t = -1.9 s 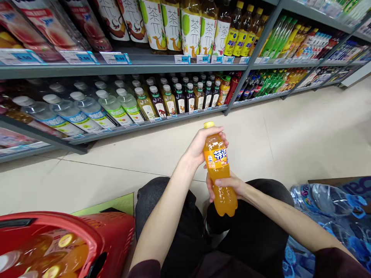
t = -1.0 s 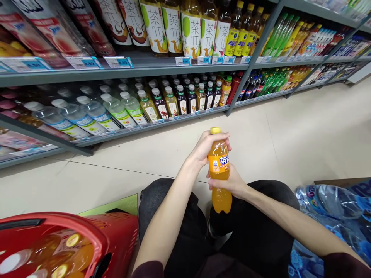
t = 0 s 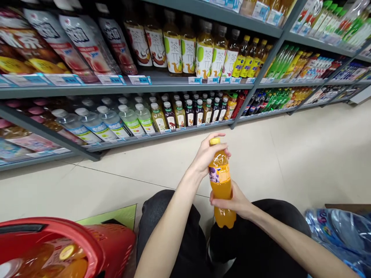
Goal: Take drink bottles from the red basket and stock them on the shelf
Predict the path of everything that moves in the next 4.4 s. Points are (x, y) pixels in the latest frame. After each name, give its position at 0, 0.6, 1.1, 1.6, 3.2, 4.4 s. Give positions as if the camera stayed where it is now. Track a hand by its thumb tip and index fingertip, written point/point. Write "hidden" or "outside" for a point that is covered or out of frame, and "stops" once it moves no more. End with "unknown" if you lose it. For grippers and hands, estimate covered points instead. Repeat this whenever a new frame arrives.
orange Fanta bottle with yellow cap: (221, 183) (220, 180) (220, 186) (221, 178) (243, 145) hidden
left hand: (230, 145)/(225, 135) (224, 142)/(221, 134) (224, 141)/(222, 134) (221, 131)/(216, 128) (234, 138)/(239, 137) unknown
right hand: (213, 203)/(213, 193) (210, 196)/(213, 189) (215, 199)/(213, 192) (218, 195)/(212, 182) (232, 152)/(245, 135) unknown

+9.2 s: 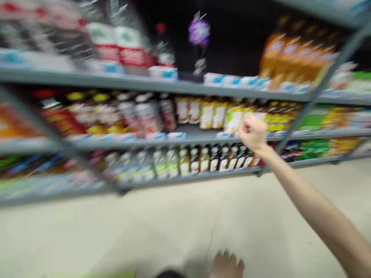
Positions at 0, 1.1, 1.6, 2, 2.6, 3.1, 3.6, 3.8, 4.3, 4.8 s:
orange Fanta bottle with yellow cap: hidden hidden hidden (204, 249) (343, 228) (329, 221) (310, 219) stops
right hand: (242, 125)/(249, 133) outside outside/(236, 259) outside/(218, 236) (351, 249)/(315, 238) (323, 242)/(307, 232) (301, 241)/(296, 227) (297, 241)/(299, 229) stops

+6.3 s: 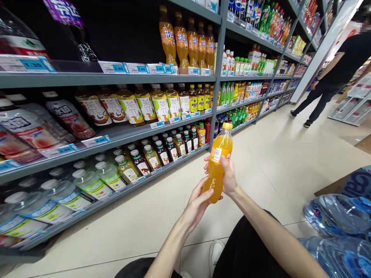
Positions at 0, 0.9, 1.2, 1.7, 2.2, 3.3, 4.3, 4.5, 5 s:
orange Fanta bottle with yellow cap: (218, 164) (214, 169) (215, 170) (217, 173) (220, 173) (222, 195) (219, 191) (221, 189) (229, 180)
left hand: (213, 188)/(214, 178) (220, 193)/(209, 185) (216, 191)/(201, 179) (222, 196)/(211, 186) (215, 194)/(206, 183) (212, 200)/(225, 215) (215, 200)/(227, 214) (215, 200)/(227, 209) (231, 208)/(219, 189)
right hand: (221, 155)/(210, 155) (225, 150)/(212, 152) (216, 154)/(216, 155) (233, 152)/(213, 152) (244, 149)/(224, 149) (239, 150)/(228, 154) (232, 151)/(213, 152) (232, 152)/(216, 159) (234, 149)/(226, 151)

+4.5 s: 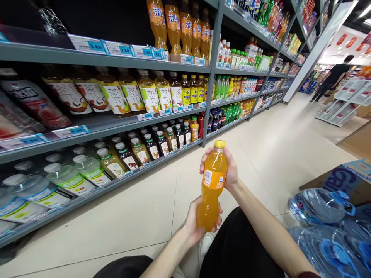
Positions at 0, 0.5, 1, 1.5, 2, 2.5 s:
orange Fanta bottle with yellow cap: (212, 185) (221, 176) (220, 170) (220, 170) (221, 171) (221, 191)
left hand: (206, 195)/(218, 205) (221, 204)/(210, 184) (209, 198)/(218, 180) (209, 198)/(217, 178) (212, 201)/(212, 176) (227, 212)/(225, 209)
right hand: (225, 147)/(208, 154) (228, 144)/(219, 146) (225, 145)/(218, 151) (223, 144)/(219, 150) (224, 143)/(222, 150) (224, 154)/(219, 161)

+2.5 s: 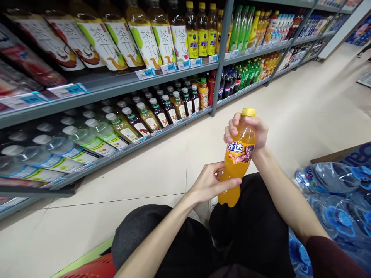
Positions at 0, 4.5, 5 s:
orange Fanta bottle with yellow cap: (237, 158) outside outside
left hand: (242, 178)/(237, 174) outside unknown

